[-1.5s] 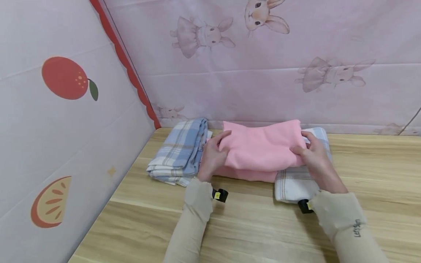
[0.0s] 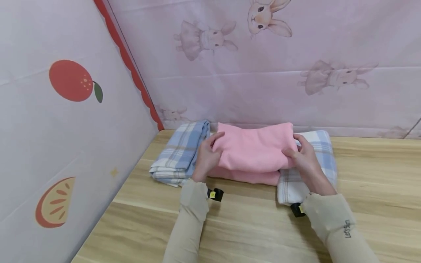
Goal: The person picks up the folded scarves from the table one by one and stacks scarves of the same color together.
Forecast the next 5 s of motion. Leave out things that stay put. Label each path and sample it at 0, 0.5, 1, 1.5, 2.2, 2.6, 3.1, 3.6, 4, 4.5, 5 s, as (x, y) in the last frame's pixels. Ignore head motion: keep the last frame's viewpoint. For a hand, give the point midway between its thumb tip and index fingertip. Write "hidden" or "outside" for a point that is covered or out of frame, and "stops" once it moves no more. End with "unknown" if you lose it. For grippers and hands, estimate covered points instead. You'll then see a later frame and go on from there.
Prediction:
folded pink scarf: (255, 148) (249, 147) (246, 148) (246, 148) (245, 152) (245, 153) stops
left hand: (219, 141) (214, 140) (212, 141) (211, 141) (211, 144) (210, 146) (211, 148) (222, 142) (239, 150) unknown
right hand: (282, 141) (276, 141) (272, 143) (272, 144) (272, 147) (271, 151) (271, 158) (263, 157) (250, 158) stops

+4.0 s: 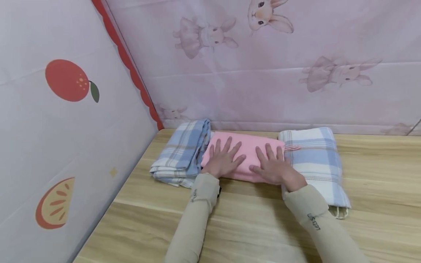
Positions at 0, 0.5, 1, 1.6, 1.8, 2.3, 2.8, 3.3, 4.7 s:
right hand: (251, 156) (251, 160) (251, 159) (267, 150) (274, 148) (299, 138) (312, 137) stops

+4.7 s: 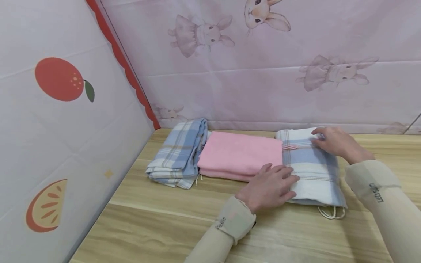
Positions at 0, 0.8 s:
left hand: (293, 186) (300, 193)

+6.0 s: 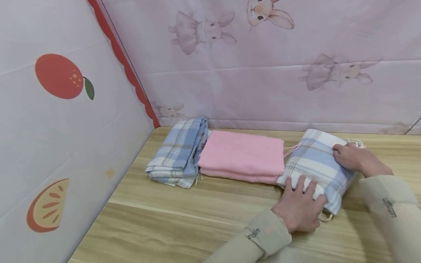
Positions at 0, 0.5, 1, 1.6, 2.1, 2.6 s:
left hand: (317, 210) (315, 207) (323, 215) (327, 213) (325, 207) (321, 205)

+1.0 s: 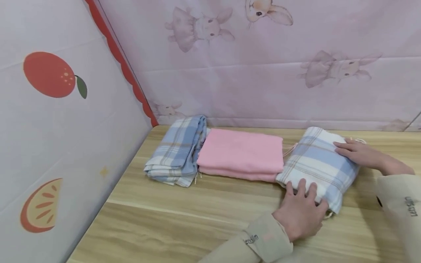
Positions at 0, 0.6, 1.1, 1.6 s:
left hand: (322, 213) (326, 210) (323, 205) (319, 202)

